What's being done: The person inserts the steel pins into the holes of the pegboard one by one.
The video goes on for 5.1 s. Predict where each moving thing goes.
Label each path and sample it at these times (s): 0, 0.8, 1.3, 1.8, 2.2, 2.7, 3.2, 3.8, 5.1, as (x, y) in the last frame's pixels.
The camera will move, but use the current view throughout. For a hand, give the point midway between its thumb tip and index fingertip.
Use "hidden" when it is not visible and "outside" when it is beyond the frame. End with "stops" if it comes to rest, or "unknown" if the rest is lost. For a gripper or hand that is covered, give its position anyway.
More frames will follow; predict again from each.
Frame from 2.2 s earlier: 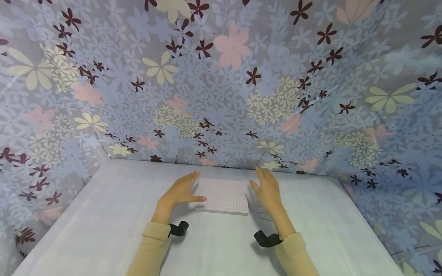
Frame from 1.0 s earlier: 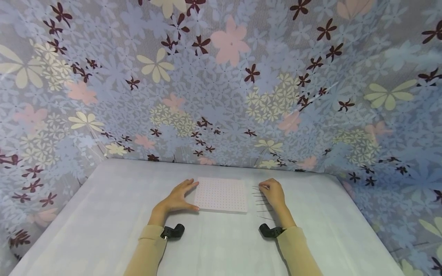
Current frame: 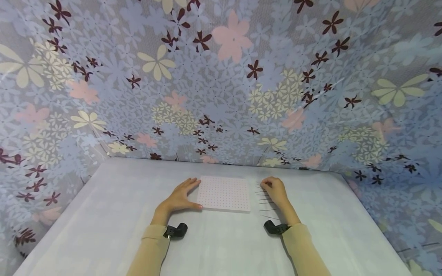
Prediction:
thin steel pin: (261, 185) (259, 179) (246, 182) (239, 184) stops
right hand: (266, 183) (263, 176) (252, 177) (245, 181) (241, 184) stops

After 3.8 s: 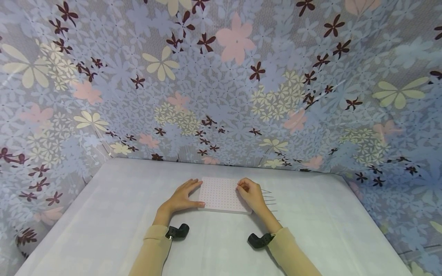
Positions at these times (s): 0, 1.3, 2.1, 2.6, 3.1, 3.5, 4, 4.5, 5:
thin steel pin: (262, 190) (262, 190) (262, 190) (262, 190) (262, 190) (262, 189) (262, 184) (261, 182) (254, 182)
right hand: (243, 186) (242, 188) (263, 180) (267, 184) (266, 186) (266, 185) (267, 181) (265, 179) (259, 178)

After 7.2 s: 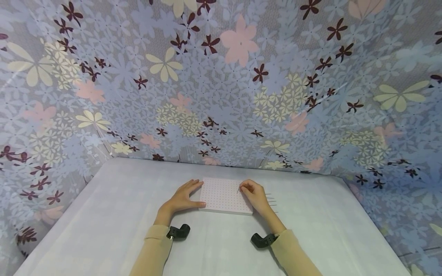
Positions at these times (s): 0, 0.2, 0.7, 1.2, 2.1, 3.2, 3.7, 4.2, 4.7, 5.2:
thin steel pin: (263, 194) (263, 194) (263, 194) (263, 194) (263, 194) (264, 194) (264, 193) (264, 193) (266, 190) (271, 188)
right hand: (246, 186) (246, 187) (247, 186) (254, 186) (270, 189) (270, 192) (270, 193) (269, 192) (271, 187) (276, 184)

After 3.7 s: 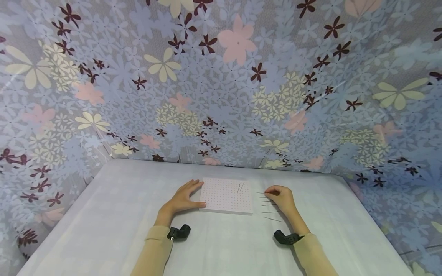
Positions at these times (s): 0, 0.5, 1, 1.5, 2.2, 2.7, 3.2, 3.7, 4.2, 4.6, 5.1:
thin steel pin: (264, 192) (264, 192) (266, 189) (271, 187) (263, 187) (252, 189) (245, 191) stops
right hand: (270, 192) (269, 191) (271, 186) (276, 183) (268, 184) (257, 186) (250, 188) (248, 191) (247, 191) (247, 192) (251, 190)

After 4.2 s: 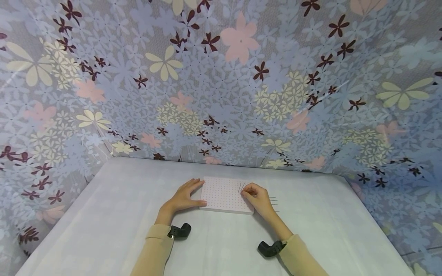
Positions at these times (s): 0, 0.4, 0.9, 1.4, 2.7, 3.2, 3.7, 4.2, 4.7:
thin steel pin: hidden hidden hidden hidden (267, 197) (267, 197) (268, 193) (269, 189) (264, 186)
right hand: (248, 191) (248, 192) (253, 190) (261, 189) (271, 195) (271, 194) (271, 191) (274, 187) (266, 183)

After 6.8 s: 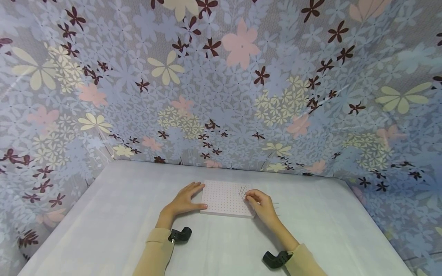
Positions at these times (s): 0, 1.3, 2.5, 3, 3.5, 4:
right hand: (251, 195) (252, 197) (274, 197) (275, 202) stops

